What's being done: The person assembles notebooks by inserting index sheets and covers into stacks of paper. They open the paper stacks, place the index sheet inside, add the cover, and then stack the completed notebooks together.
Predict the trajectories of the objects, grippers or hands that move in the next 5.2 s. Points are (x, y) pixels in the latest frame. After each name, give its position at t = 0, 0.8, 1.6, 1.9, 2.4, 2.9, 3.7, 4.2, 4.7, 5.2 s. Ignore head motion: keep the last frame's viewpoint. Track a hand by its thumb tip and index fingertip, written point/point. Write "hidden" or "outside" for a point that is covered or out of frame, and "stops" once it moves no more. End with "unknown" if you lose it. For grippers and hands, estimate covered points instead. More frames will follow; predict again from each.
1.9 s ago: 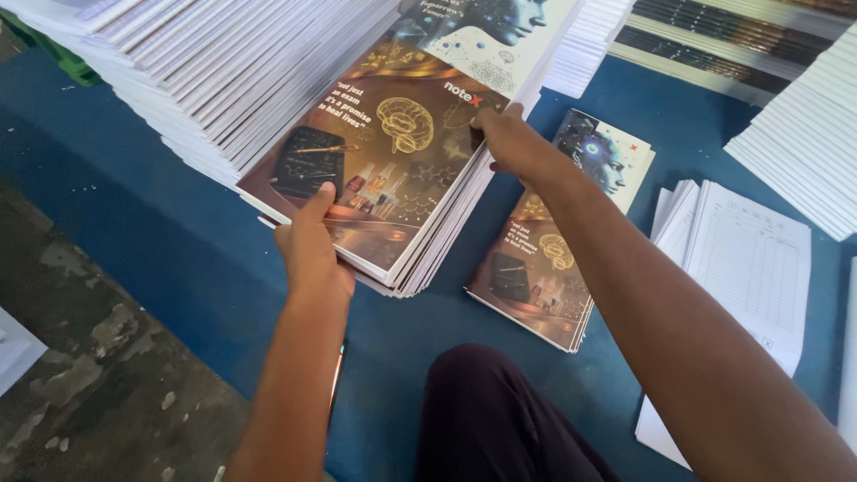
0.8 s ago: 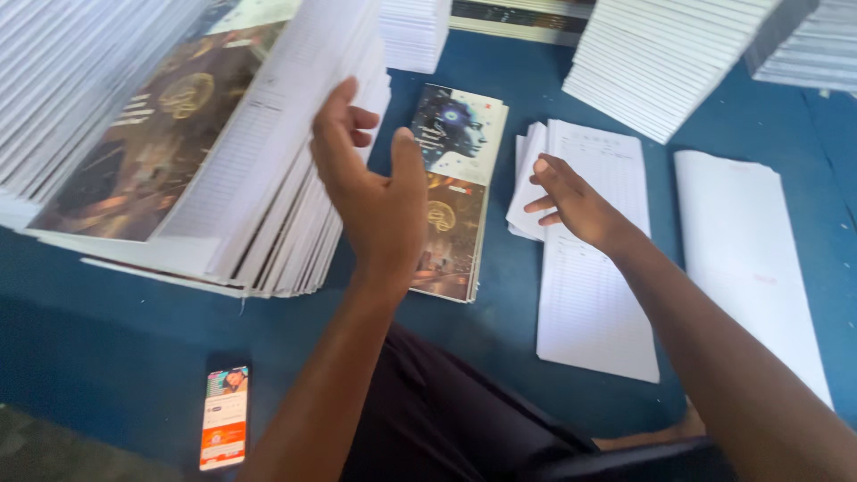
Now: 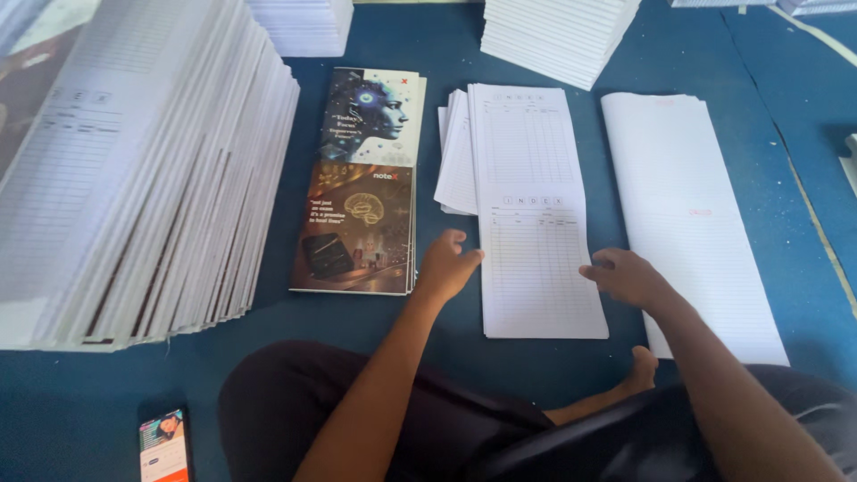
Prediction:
folded white index sheet: (533, 208) (533, 202) (536, 200) (529, 200) (536, 200) (505, 205) (499, 205) (507, 201) stops
left hand: (479, 252)/(458, 232) (499, 276)/(482, 276) (544, 278)/(517, 262) (562, 294)/(524, 246) (501, 244)/(504, 228) (431, 233)/(424, 218) (407, 275)/(376, 244) (450, 237)/(438, 213) (635, 287)/(614, 286) (665, 269)/(657, 264)
right hand: (582, 269)/(603, 261) (580, 282)/(601, 260) (573, 249)/(583, 255) (549, 238)/(551, 244) (535, 255)/(549, 232) (538, 285)/(557, 247) (559, 297)/(570, 254) (602, 261)/(624, 235) (621, 255)/(643, 239) (618, 245)/(637, 232)

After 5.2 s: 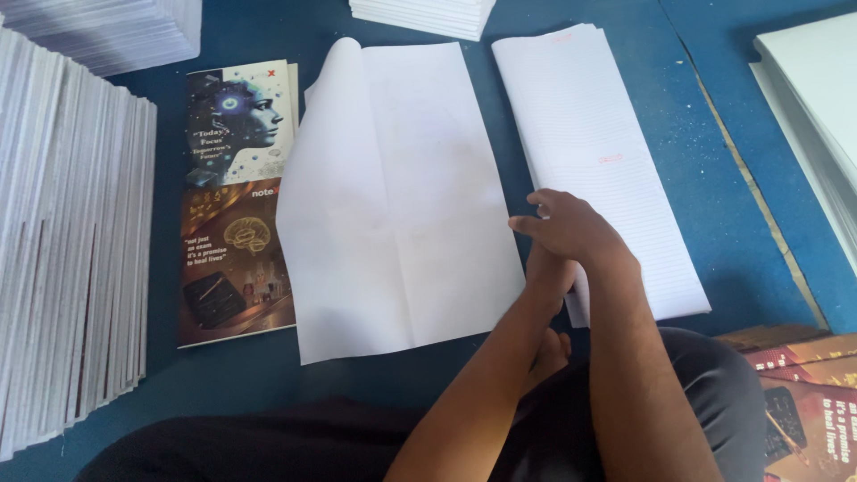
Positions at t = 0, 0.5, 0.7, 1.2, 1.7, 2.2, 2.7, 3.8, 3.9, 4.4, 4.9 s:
folded white index sheet: (395, 198) (395, 198) (395, 198) (395, 198) (395, 198) (376, 208) (358, 223) (431, 200) (431, 200) (414, 210) (412, 211)
folded bundle of ruled paper: (596, 171) (568, 158) (567, 151) (549, 183) (553, 158) (488, 145) (465, 163) hidden hidden hidden hidden
left hand: (576, 233)/(570, 227) (535, 201)/(530, 194) (522, 188)/(524, 184) (493, 224)/(494, 212) (467, 219)/(463, 213) (300, 247)/(271, 248) (289, 235)/(286, 212) (366, 221)/(368, 221) (360, 215)/(374, 217) (348, 211)/(371, 204) (349, 210)/(368, 202)
right hand: (515, 223)/(539, 202) (584, 157)/(629, 141) (594, 155)/(619, 175) (573, 160)/(577, 174) (583, 133)/(592, 114) (514, 132)/(519, 110) (490, 149)/(499, 130) (471, 172)/(474, 160) (468, 180)/(471, 160) (450, 190)/(452, 167) (452, 184)/(453, 174)

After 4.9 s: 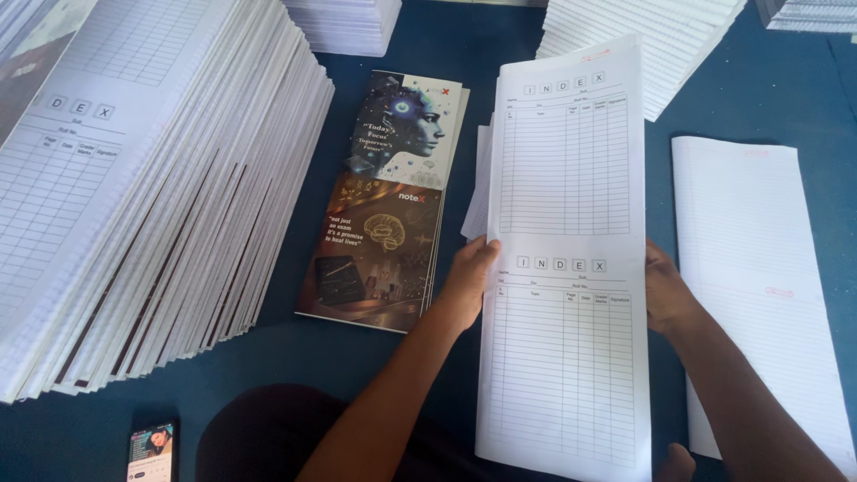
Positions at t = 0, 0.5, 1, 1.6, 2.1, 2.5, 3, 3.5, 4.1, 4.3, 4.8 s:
folded white index sheet: (566, 265) (562, 265) (557, 265) (556, 264) (556, 264) (550, 256) (557, 253) stops
left hand: (497, 241)/(509, 238) (498, 236)/(509, 242) (501, 237)/(507, 240) (500, 233)/(506, 240) (498, 228)/(506, 236) (492, 219)/(502, 224) (498, 220)/(507, 224) (499, 221)/(507, 228) (496, 217)/(505, 225) (497, 219)/(507, 226) (505, 227)/(506, 228)
right hand: (607, 251)/(605, 239) (600, 259)/(598, 241) (592, 255)/(591, 247) (595, 261)/(592, 252) (594, 261)/(594, 249) (593, 261)/(587, 246) (603, 256)/(597, 242) (603, 256)/(598, 241) (601, 259)/(598, 240) (601, 256)/(600, 243) (598, 256)/(591, 246)

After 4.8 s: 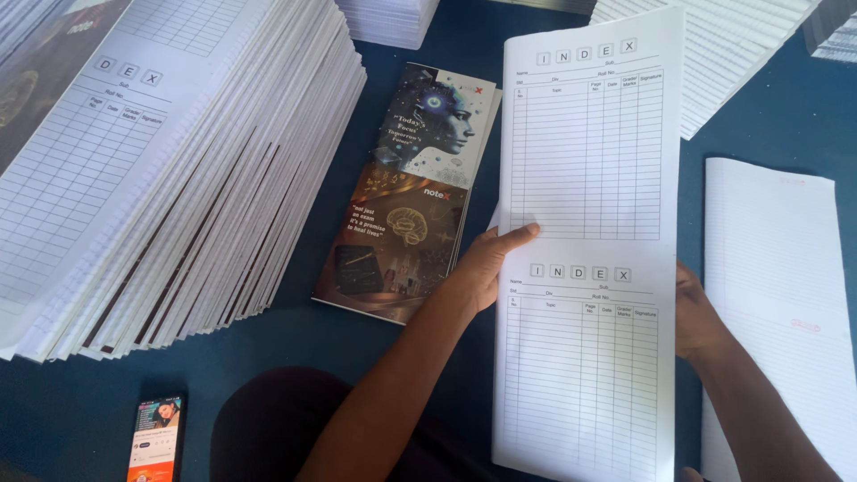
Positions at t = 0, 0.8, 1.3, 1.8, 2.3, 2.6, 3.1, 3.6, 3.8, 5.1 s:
folded white index sheet: (587, 261) (596, 252) (583, 253) (578, 256) (604, 261) (592, 278) (596, 276) (594, 276) (590, 282) (585, 273)
printed noteX cover: (412, 183) (412, 183) (412, 183) (412, 183) (412, 183) (412, 183) (412, 183) (412, 183) (412, 183) (428, 198)
left hand: (537, 230)/(534, 231) (547, 234)/(552, 222) (541, 232)/(543, 225) (538, 228)/(536, 220) (546, 274)/(538, 264) (547, 291)/(533, 248) (544, 291)/(551, 262) (543, 296)/(552, 267) (541, 297)/(551, 270) (478, 283)/(444, 231)
right hand: (627, 268)/(619, 258) (696, 240)/(637, 231) (681, 259)/(620, 253) (608, 268)/(615, 254) (630, 267)/(642, 254) (621, 280)/(620, 290) (628, 275)/(628, 274) (623, 270)/(630, 258) (618, 283)/(623, 282) (616, 273)/(621, 265)

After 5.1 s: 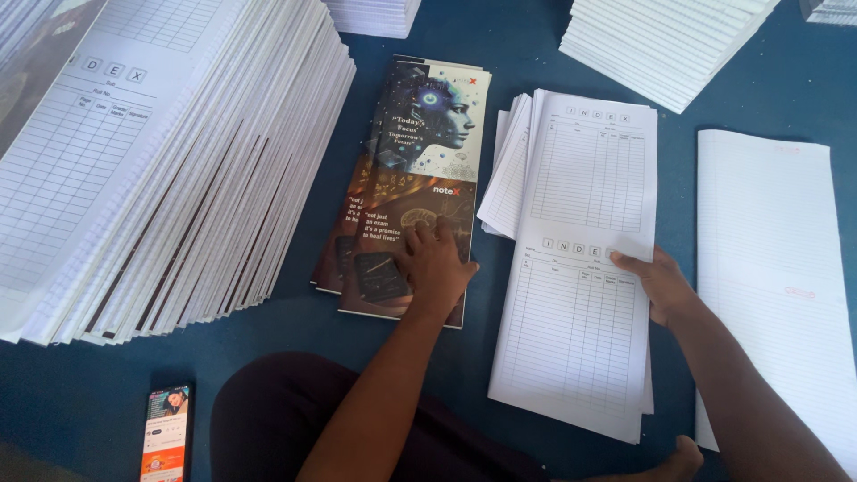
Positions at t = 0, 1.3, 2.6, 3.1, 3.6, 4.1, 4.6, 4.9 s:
folded white index sheet: (580, 254) (580, 253) (673, 224) (714, 217) (694, 213) (683, 227) (719, 178) (690, 182)
printed noteX cover: (419, 187) (416, 180) (502, 170) (513, 171) (519, 166) (585, 207) (617, 242) (596, 245)
left hand: (474, 270)/(438, 220) (434, 324)/(469, 281) (518, 276)/(508, 279) (536, 278)/(514, 297) (553, 293)/(542, 285) (616, 373)/(600, 355) (561, 288)/(556, 274) (503, 249)/(497, 236)
right hand: (611, 252)/(616, 245) (607, 255)/(614, 248) (710, 226)/(722, 199) (760, 218)/(762, 196) (721, 217)/(738, 189) (671, 233)/(679, 207) (665, 246)/(667, 222) (651, 242)/(647, 222)

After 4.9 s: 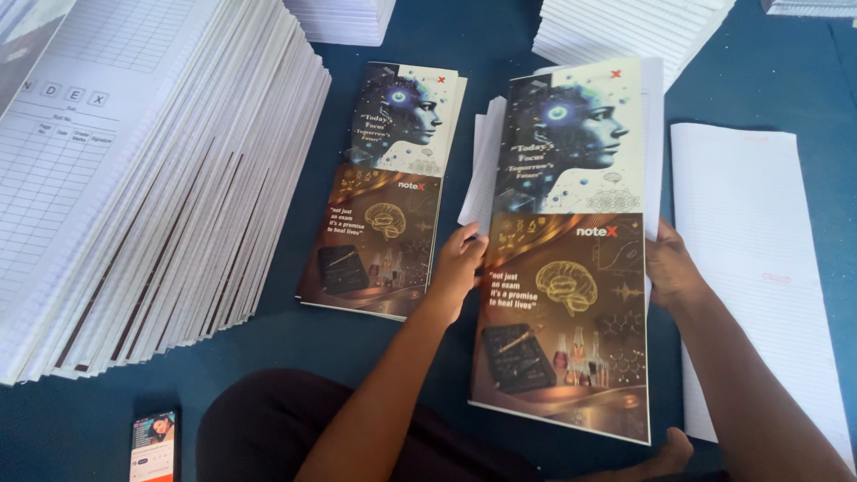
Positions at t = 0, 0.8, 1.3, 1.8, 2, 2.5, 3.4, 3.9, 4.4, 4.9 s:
printed noteX cover: (569, 234) (562, 230) (564, 228) (557, 245) (559, 252) (559, 260) (566, 259) (567, 257) (571, 253) (571, 251)
left hand: (480, 243)/(475, 232) (484, 233)/(486, 215) (492, 233)/(490, 214) (498, 242)/(493, 224) (501, 248)/(494, 231) (504, 258)/(493, 243) (510, 252)/(506, 237) (511, 246)/(506, 234) stops
right hand: (621, 227)/(617, 209) (613, 236)/(609, 220) (609, 245)/(610, 228) (601, 252)/(597, 239) (609, 253)/(597, 259) (607, 254)/(597, 254) (606, 251)/(598, 238) (607, 245)/(600, 233) (612, 242)/(604, 232) (614, 237)/(608, 221)

